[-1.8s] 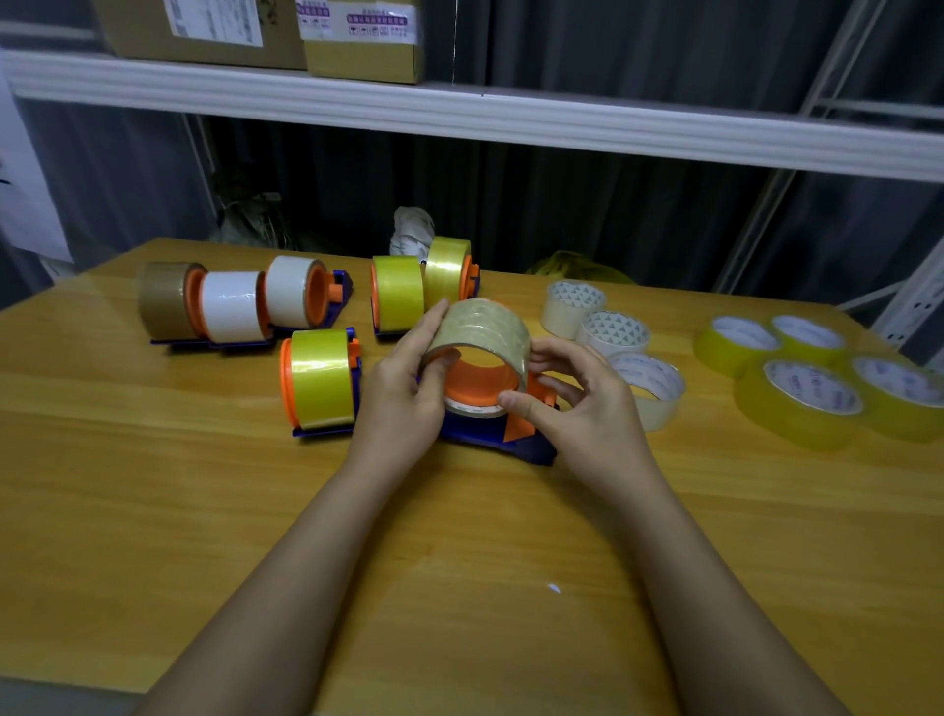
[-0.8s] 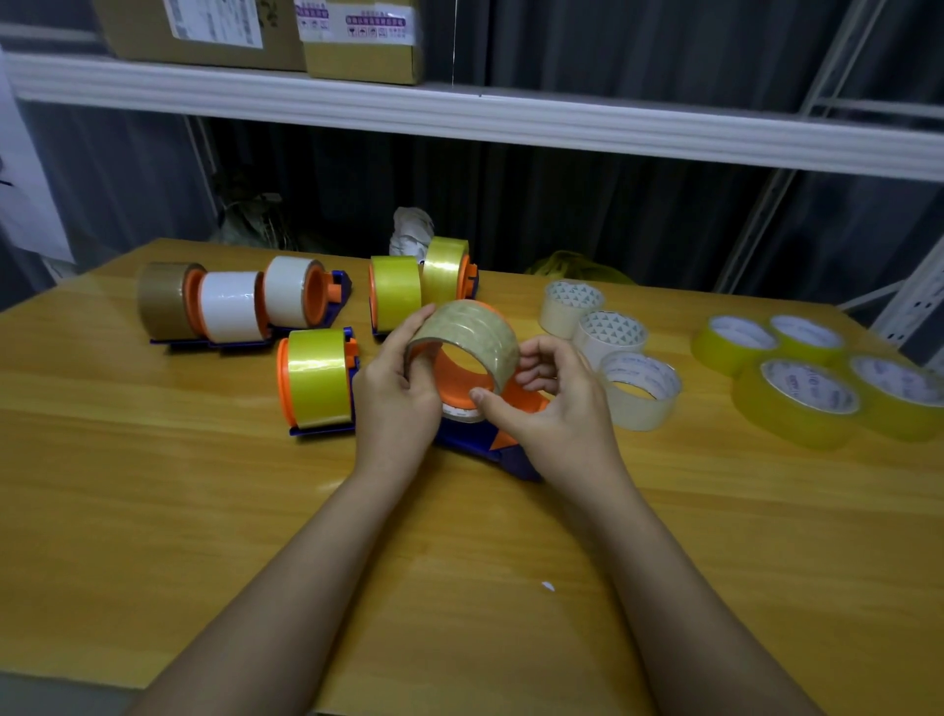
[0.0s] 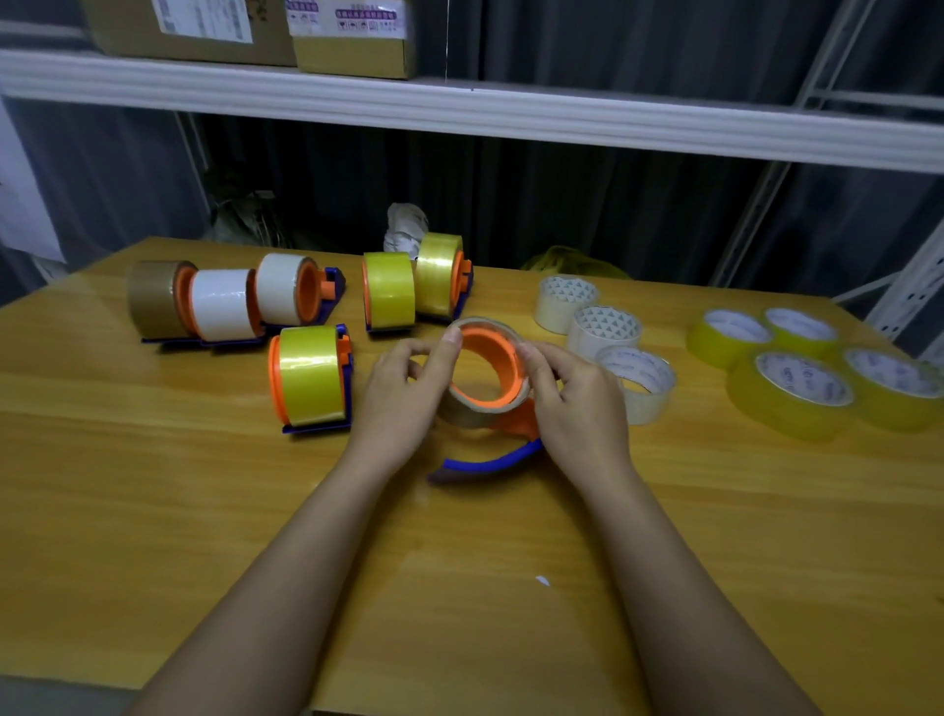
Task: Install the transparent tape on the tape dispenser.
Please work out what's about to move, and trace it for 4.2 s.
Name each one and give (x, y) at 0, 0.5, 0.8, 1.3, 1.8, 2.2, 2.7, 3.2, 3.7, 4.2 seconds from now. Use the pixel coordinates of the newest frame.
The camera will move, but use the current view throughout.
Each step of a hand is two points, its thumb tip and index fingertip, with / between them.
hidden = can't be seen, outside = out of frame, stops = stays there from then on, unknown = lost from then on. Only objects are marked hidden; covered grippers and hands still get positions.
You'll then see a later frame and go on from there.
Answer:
transparent tape roll: (484, 372) (476, 381) (470, 350) (473, 337) (473, 343) (471, 353) (472, 369) stops
orange and blue tape dispenser: (496, 425) (491, 437) (481, 407) (486, 398) (494, 384) (492, 398) (495, 416) stops
left hand: (455, 328)/(448, 344) (437, 321)/(443, 356) (430, 318)/(433, 298) (433, 322)/(436, 280) (435, 361)/(417, 281) (434, 361)/(428, 289) (434, 364)/(437, 301) (426, 359)/(433, 306) (421, 355)/(431, 312) (425, 357)/(429, 315)
right hand: (529, 342)/(510, 336) (544, 345)/(533, 323) (501, 359)/(495, 342) (491, 375)/(514, 307) (505, 384)/(511, 309) (496, 395)/(505, 328) (486, 409)/(510, 353) (474, 410)/(510, 362) (473, 400)/(509, 356) (478, 393)/(507, 348)

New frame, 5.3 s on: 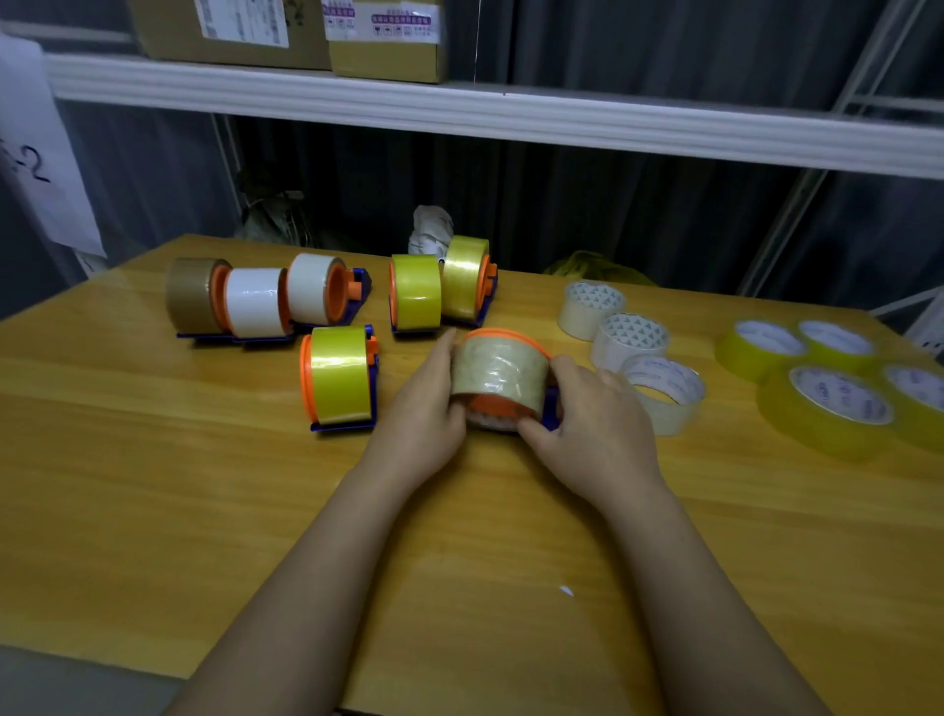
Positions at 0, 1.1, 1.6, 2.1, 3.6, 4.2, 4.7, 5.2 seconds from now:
transparent tape roll: (500, 378) (513, 366) (518, 353) (537, 379) (544, 390) (550, 378) (561, 362) (492, 397)
orange and blue tape dispenser: (515, 406) (561, 344) (561, 338) (505, 401) (509, 337) (531, 320) (545, 303) (528, 423)
left hand: (463, 392)/(464, 320) (475, 399)/(454, 302) (479, 382)/(457, 303) (467, 312)/(502, 353) (529, 366)/(538, 384) (524, 352)/(536, 372) (512, 345)/(551, 356) (442, 323)/(485, 353)
right hand: (508, 400)/(544, 379) (544, 391)/(540, 332) (555, 378)/(551, 341) (564, 364)/(552, 333) (568, 341)/(539, 345) (577, 339)/(557, 350) (574, 333)/(573, 316) (579, 351)/(563, 330)

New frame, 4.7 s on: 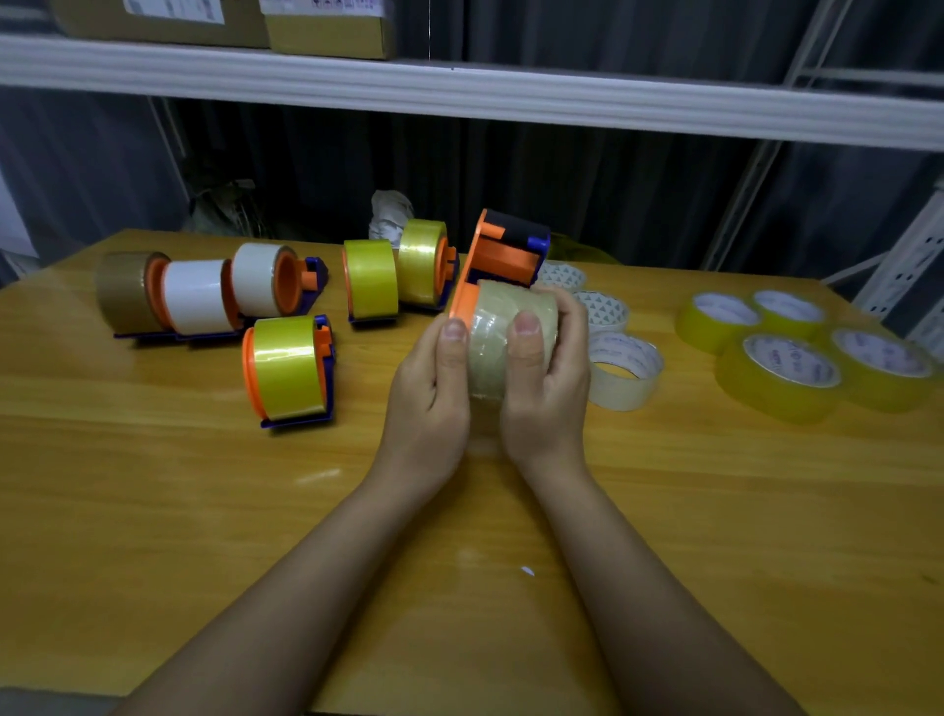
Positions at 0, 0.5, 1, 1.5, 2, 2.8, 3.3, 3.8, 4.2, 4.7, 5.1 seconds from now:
transparent tape roll: (510, 341) (446, 381) (445, 402) (477, 384) (472, 380) (478, 368) (472, 365) (466, 367) (461, 361) (478, 357) (501, 359)
orange and blue tape dispenser: (491, 281) (483, 406) (470, 430) (484, 419) (476, 416) (481, 398) (480, 389) (476, 390) (467, 387) (440, 366) (452, 313)
left hand: (459, 325)/(499, 335) (391, 307)/(435, 335) (366, 312)/(426, 351) (456, 349)/(437, 304) (436, 338)/(428, 303) (445, 341)/(426, 291) (438, 339)/(421, 293) (423, 345)/(414, 294) (412, 345)/(422, 291) (410, 292)/(430, 302) (472, 336)/(485, 348)
right hand: (521, 310)/(524, 293) (531, 329)/(516, 309) (469, 371)/(462, 364) (495, 356)/(492, 357) (492, 343)/(494, 325) (496, 354)/(495, 318) (496, 342)/(481, 335) (494, 351)/(496, 333) (490, 350)/(496, 333) (521, 336)/(511, 314) (526, 302)/(470, 315)

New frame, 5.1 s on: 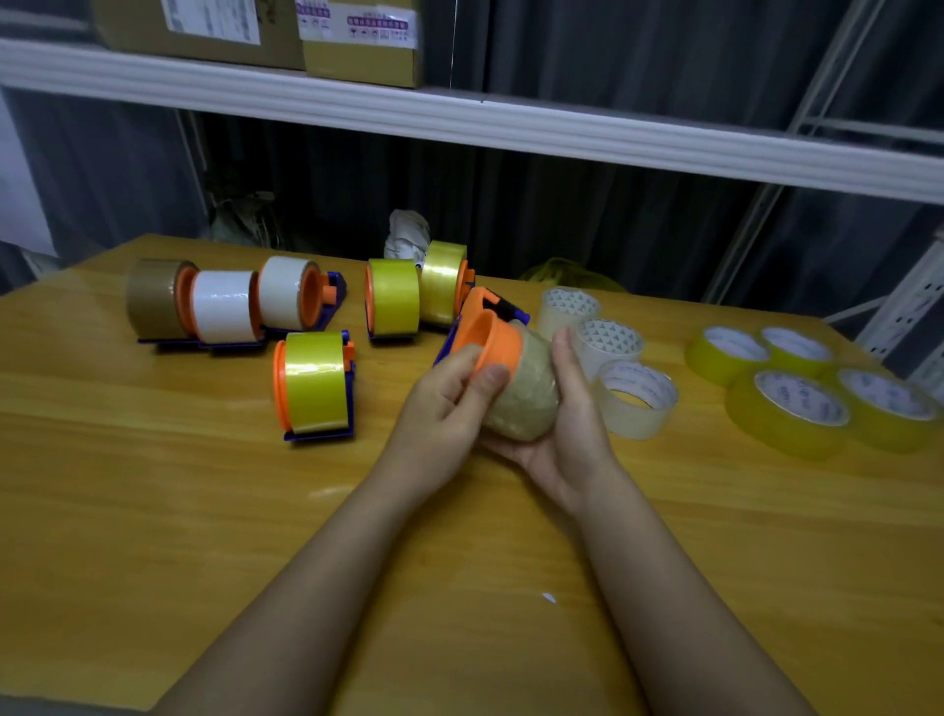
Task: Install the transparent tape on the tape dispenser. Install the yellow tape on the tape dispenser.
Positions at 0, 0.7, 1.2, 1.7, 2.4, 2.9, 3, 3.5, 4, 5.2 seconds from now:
transparent tape roll: (525, 384) (507, 385) (566, 369) (589, 398) (708, 447) stops
orange and blue tape dispenser: (484, 338) (468, 394) (479, 379) (486, 371) (601, 362) (617, 344) (600, 336) (478, 357) (468, 377) (477, 372)
large yellow tape roll: (788, 413) (788, 413) (788, 413) (788, 413) (794, 403) (811, 332) (798, 283) (537, 363) (526, 374) (526, 384)
left hand: (504, 361)/(513, 373) (437, 320)/(478, 353) (440, 308)/(463, 363) (476, 336)/(475, 391) (599, 327)/(591, 387) (617, 293)/(610, 362) (597, 278)/(591, 352) (444, 282)/(482, 350) (427, 306)/(475, 359) (456, 328)/(492, 389)
right hand: (555, 330)/(496, 339) (508, 360)/(519, 328) (542, 351)/(604, 300) (552, 395)/(591, 338) (783, 395)/(770, 383) (780, 346)/(790, 329) (757, 305)/(766, 285) (540, 329)/(527, 339) (523, 372)/(511, 342) (568, 347)/(527, 337)

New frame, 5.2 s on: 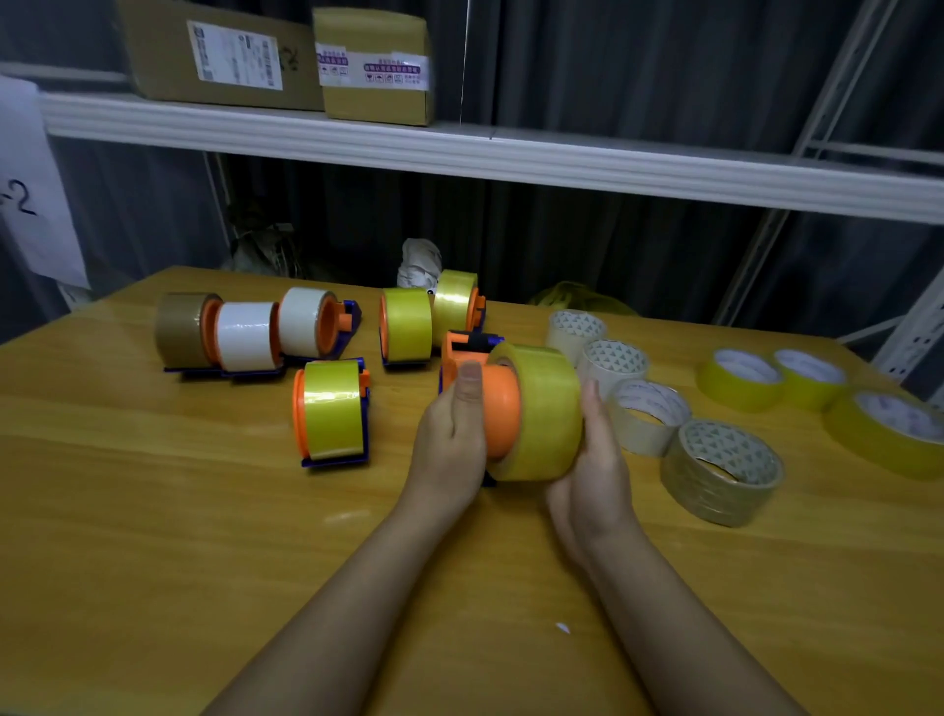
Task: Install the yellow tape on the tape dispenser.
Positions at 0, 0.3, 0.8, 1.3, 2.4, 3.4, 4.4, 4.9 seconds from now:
orange and blue tape dispenser: (487, 402) (493, 392) (499, 392) (502, 422) (487, 399) (488, 400) (478, 390) (484, 399)
large yellow tape roll: (535, 412) (550, 421) (554, 427) (544, 430) (542, 437) (540, 439) stops
left hand: (466, 360)/(502, 417) (501, 380)/(518, 433) (497, 381)/(521, 426) (492, 368)/(524, 423) (518, 394)/(568, 421) (518, 387)/(572, 413) (522, 385)/(550, 432) (520, 388)/(586, 400)
right hand: (576, 376)/(536, 365) (597, 374)/(550, 357) (564, 376)/(560, 337) (548, 391)/(544, 354) (553, 389)/(529, 360) (548, 376)/(521, 361) (545, 379)/(486, 392) (540, 374)/(503, 365)

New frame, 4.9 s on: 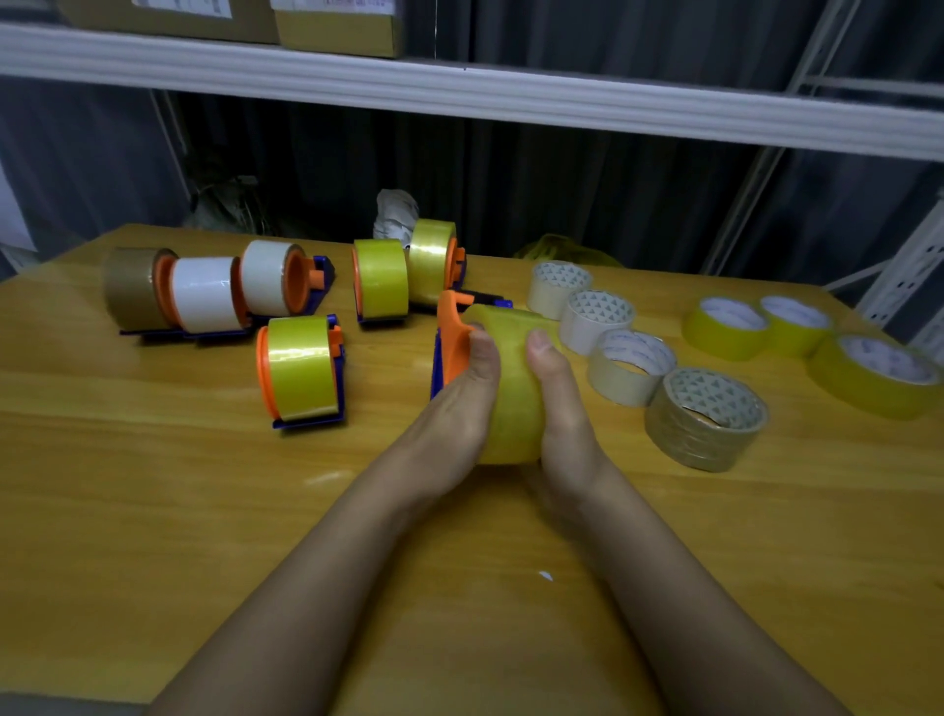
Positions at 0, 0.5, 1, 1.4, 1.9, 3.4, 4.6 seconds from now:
orange and blue tape dispenser: (459, 345) (470, 348) (468, 351) (460, 357) (457, 389) (470, 423) (469, 424)
large yellow tape roll: (510, 385) (520, 385) (527, 393) (488, 351) (478, 363) (465, 379) (470, 385)
left hand: (495, 330)/(569, 345) (546, 368)/(558, 392) (570, 408)/(566, 394) (501, 333)/(519, 317) (482, 344)/(503, 335) (455, 359)/(500, 381) (474, 398)/(501, 383)
right hand: (519, 317)/(482, 314) (538, 305)/(475, 325) (557, 312)/(480, 353) (499, 358)/(492, 308) (481, 363)/(474, 340) (448, 454)/(504, 302) (456, 447)/(504, 308)

